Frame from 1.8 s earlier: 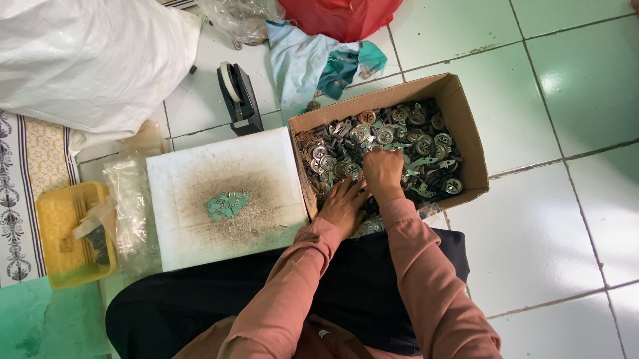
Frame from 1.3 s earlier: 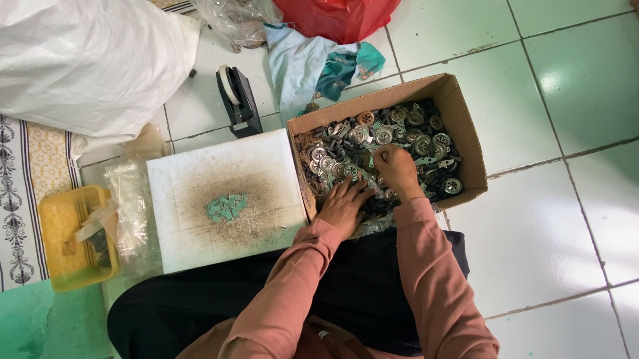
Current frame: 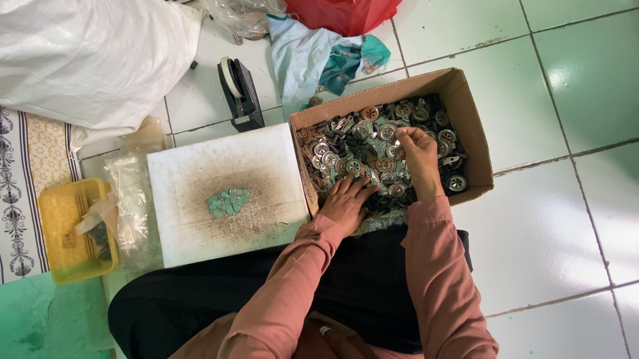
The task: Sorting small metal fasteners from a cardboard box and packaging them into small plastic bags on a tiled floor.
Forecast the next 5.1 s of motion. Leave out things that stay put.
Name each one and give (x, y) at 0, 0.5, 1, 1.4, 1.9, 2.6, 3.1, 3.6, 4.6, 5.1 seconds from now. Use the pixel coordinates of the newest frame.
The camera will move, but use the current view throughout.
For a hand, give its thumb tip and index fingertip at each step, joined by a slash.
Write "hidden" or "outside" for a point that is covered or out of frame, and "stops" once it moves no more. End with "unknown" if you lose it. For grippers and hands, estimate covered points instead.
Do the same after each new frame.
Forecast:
bunch of small green metal pieces: (227, 202) (227, 202) (227, 202) (227, 202) (227, 202) (227, 202) (243, 210) (244, 211) (232, 222) (232, 222)
small metal fastener: (395, 137) (393, 137) (364, 190) (271, 246) (250, 215) (251, 202) (249, 208) (250, 212) hidden hidden
left hand: (366, 208)/(375, 187) (368, 207)/(375, 186) (353, 213)/(341, 192) (269, 255)/(268, 243) (243, 223)/(242, 217) (251, 211)/(246, 209) (245, 222)/(226, 211) (249, 225)/(226, 211) (152, 264)/(145, 251) (162, 242)/(161, 230)
right hand: (398, 132)/(396, 134) (397, 133)/(394, 135) (367, 189)/(367, 190) (272, 252)/(274, 248) (263, 215)/(256, 198) (254, 201)/(254, 193) (254, 210)/(251, 206) (256, 210)/(253, 206) (223, 213)/(213, 201) (119, 214)/(132, 187)

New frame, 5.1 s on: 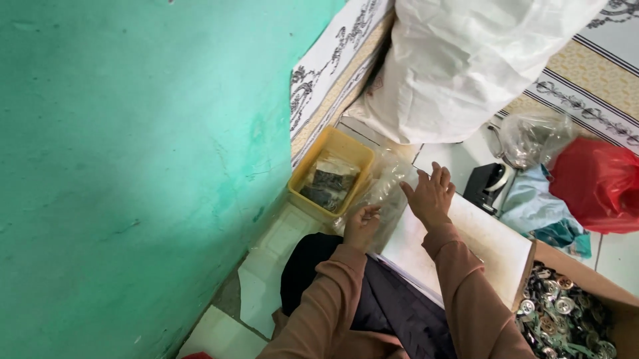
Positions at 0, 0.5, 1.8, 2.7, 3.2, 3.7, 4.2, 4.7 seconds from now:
small clear plastic bag: (384, 191) (384, 197) outside outside (508, 312) (504, 275) (526, 266) (545, 265)
bunch of small green metal pieces: (470, 260) (470, 260) (470, 260) (470, 260) (468, 256) (466, 252) (468, 259) (487, 266)
left hand: (379, 216)/(380, 207) (375, 208)/(383, 212) outside outside/(559, 332) (534, 276)/(550, 273) (525, 252)/(521, 255) (543, 258)/(548, 263) (552, 270)/(559, 274)
right hand: (402, 183)/(418, 175) (405, 189)/(409, 185) outside outside (562, 297)/(565, 288) (478, 264)/(480, 251) (489, 266)/(491, 257) (537, 273)/(541, 265)

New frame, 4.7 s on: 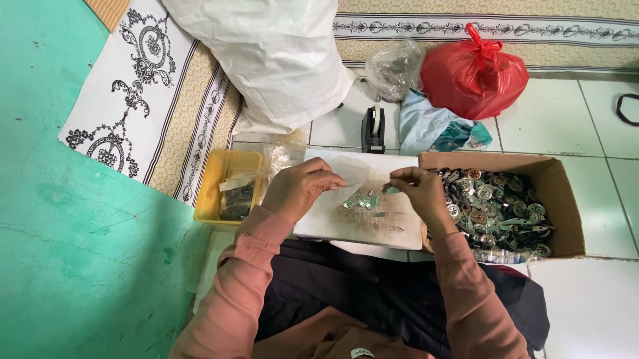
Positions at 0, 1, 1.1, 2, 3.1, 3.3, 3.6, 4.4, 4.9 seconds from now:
small clear plastic bag: (340, 182) (328, 177) (322, 175) (361, 174) (354, 182) (353, 179) (351, 174) (358, 176) (356, 176)
left hand: (340, 184)/(342, 184) (325, 174)/(327, 177) (320, 170)/(323, 173) (353, 172)/(355, 174) (356, 178)/(356, 182) (350, 175)/(352, 178) (347, 171)/(352, 173) (353, 172)/(355, 175) (353, 176)/(354, 178)
right hand: (389, 185)/(391, 176) (373, 163)/(370, 156) (363, 192)/(357, 181) (377, 209)/(374, 194) (365, 163)/(360, 154) (397, 161)/(396, 147) (355, 222)/(380, 192) (375, 210)/(371, 196) (387, 194)/(392, 178)

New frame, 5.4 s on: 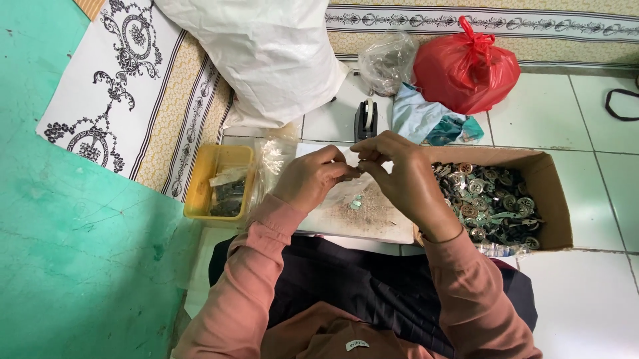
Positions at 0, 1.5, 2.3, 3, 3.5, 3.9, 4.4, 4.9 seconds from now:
small clear plastic bag: (348, 181) (333, 170) (349, 172) (353, 172) (353, 172) (351, 173) (355, 183) (353, 174)
bunch of small green metal pieces: (355, 202) (331, 188) (340, 192) (342, 191) (343, 192) (338, 193) (341, 201) (338, 193)
left hand: (351, 174)/(351, 177) (329, 156)/(333, 158) (346, 165)/(349, 168) (350, 170)/(352, 173) (348, 169)/(351, 172) (349, 175)/(349, 175) (347, 173)/(347, 171) (320, 185)/(311, 167)
right hand: (356, 164)/(353, 148) (358, 214)/(350, 211) (376, 197)/(378, 184) (390, 150)/(391, 144) (366, 220)/(368, 215) (382, 162)/(387, 157) (357, 191)/(360, 179) (360, 177)/(365, 172)

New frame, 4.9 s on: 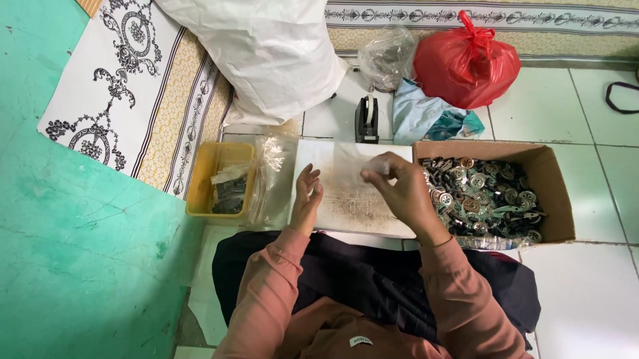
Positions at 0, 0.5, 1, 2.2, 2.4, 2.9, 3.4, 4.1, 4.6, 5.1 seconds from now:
small clear plastic bag: (351, 172) (388, 167) (396, 172) (377, 187) (373, 191) (372, 182) (368, 186) (365, 202) stops
bunch of small green metal pieces: (336, 191) (341, 184) (352, 198) hidden hidden (379, 213) (376, 218) (367, 215) stops
left hand: (319, 184)/(309, 165) (352, 200)/(347, 194) (344, 191)/(345, 199) (375, 221)/(382, 213) (368, 218)/(367, 201) (389, 221)/(376, 194) (379, 213)/(381, 187) (341, 196)/(348, 187) (355, 198)/(356, 192) (355, 195)/(355, 192)
right hand: (359, 175)/(364, 169) (415, 152)/(413, 154) (436, 156)/(435, 159) (400, 176)/(417, 157) (372, 183)/(382, 158) (382, 164)/(394, 142) (374, 156)/(390, 137) (378, 197)/(375, 194) (386, 194)/(385, 195) (377, 188)/(375, 179)

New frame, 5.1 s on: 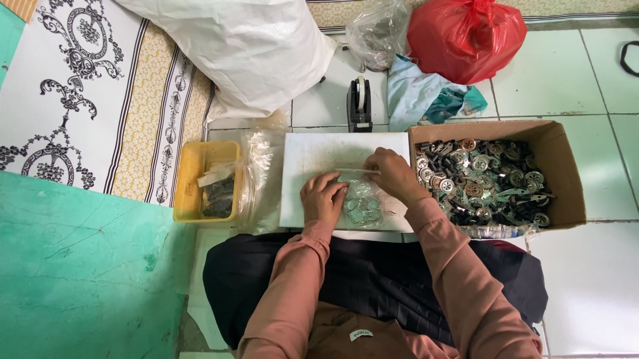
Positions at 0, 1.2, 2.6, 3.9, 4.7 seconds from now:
right hand: (370, 179)/(367, 170) (366, 189)/(366, 180) (370, 187)/(370, 179) (366, 121)/(368, 122) (363, 132)/(379, 119)

